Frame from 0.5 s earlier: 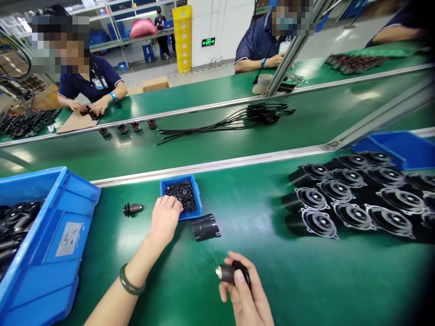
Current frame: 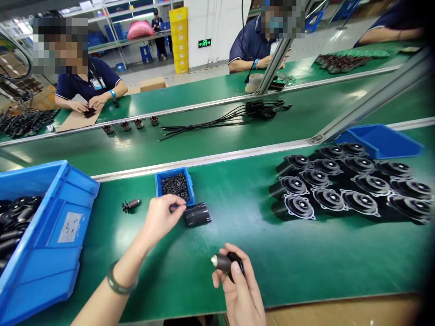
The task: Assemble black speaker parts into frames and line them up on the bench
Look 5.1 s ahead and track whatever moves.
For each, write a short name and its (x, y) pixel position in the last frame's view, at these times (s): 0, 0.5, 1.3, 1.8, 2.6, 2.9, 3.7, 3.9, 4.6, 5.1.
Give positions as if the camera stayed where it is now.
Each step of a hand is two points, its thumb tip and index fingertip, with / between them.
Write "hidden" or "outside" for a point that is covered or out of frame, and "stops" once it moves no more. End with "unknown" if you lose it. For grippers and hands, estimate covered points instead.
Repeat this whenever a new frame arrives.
black cylindrical rotor with round cap: (228, 264) (229, 271) (231, 242) (225, 250) (204, 260) (205, 259) (208, 233) (209, 234) (220, 232) (262, 159)
black cylindrical rotor with round cap: (131, 206) (131, 206) (131, 206) (131, 206) (131, 206) (131, 206) (131, 206) (131, 206) (131, 206) (142, 222)
black cup-shaped speaker frame: (197, 215) (197, 215) (206, 215) (207, 243) (200, 258) (202, 262) (203, 235) (204, 235) (218, 234) (259, 163)
small black ring bushing: (174, 207) (212, 266) (226, 235) hidden hidden hidden hidden hidden hidden hidden
left hand: (184, 209)/(186, 210) (221, 274)/(212, 261) (208, 223)/(214, 194) (214, 255)/(234, 233) (193, 255)/(197, 241) (197, 253)/(201, 247) (212, 246)/(203, 220) (213, 249)/(204, 222) (192, 241)/(180, 217) (144, 222)/(142, 210)
right hand: (236, 259)/(226, 248) (238, 268)/(230, 254) (244, 232)/(232, 225) (232, 250)/(222, 234) (211, 261)/(208, 238) (215, 257)/(207, 239) (211, 272)/(208, 249) (217, 286)/(209, 283) (217, 242)/(209, 227) (183, 222)/(179, 211)

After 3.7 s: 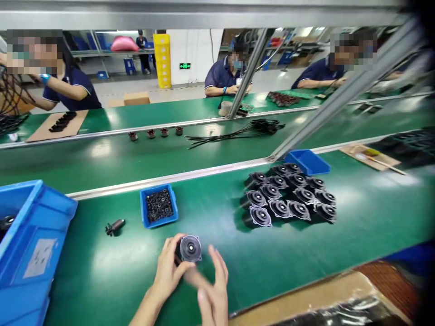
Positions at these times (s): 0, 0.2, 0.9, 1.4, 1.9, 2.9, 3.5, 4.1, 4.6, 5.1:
black cylindrical rotor with round cap: (191, 247) (192, 248) (201, 245) (233, 176) stops
black cylindrical rotor with round cap: (115, 226) (115, 226) (115, 226) (129, 242) (205, 273) outside outside outside (229, 267) (202, 270)
black cup-shaped speaker frame: (186, 250) (188, 250) (199, 248) (231, 180) stops
black cup-shaped speaker frame: hidden hidden hidden hidden hidden hidden outside (179, 253) (174, 265) (161, 298)
small black ring bushing: hidden hidden hidden hidden hidden outside hidden hidden (227, 279) hidden
left hand: (195, 260)/(186, 235) (196, 263)/(187, 237) (177, 257)/(165, 234) (128, 242)/(126, 229) (162, 207)/(161, 211) outside outside (179, 250)/(180, 235) unknown
right hand: (194, 286)/(191, 263) (200, 299)/(192, 297) (199, 256)/(192, 241) (169, 239)/(165, 228) (194, 271)/(201, 264) outside unknown

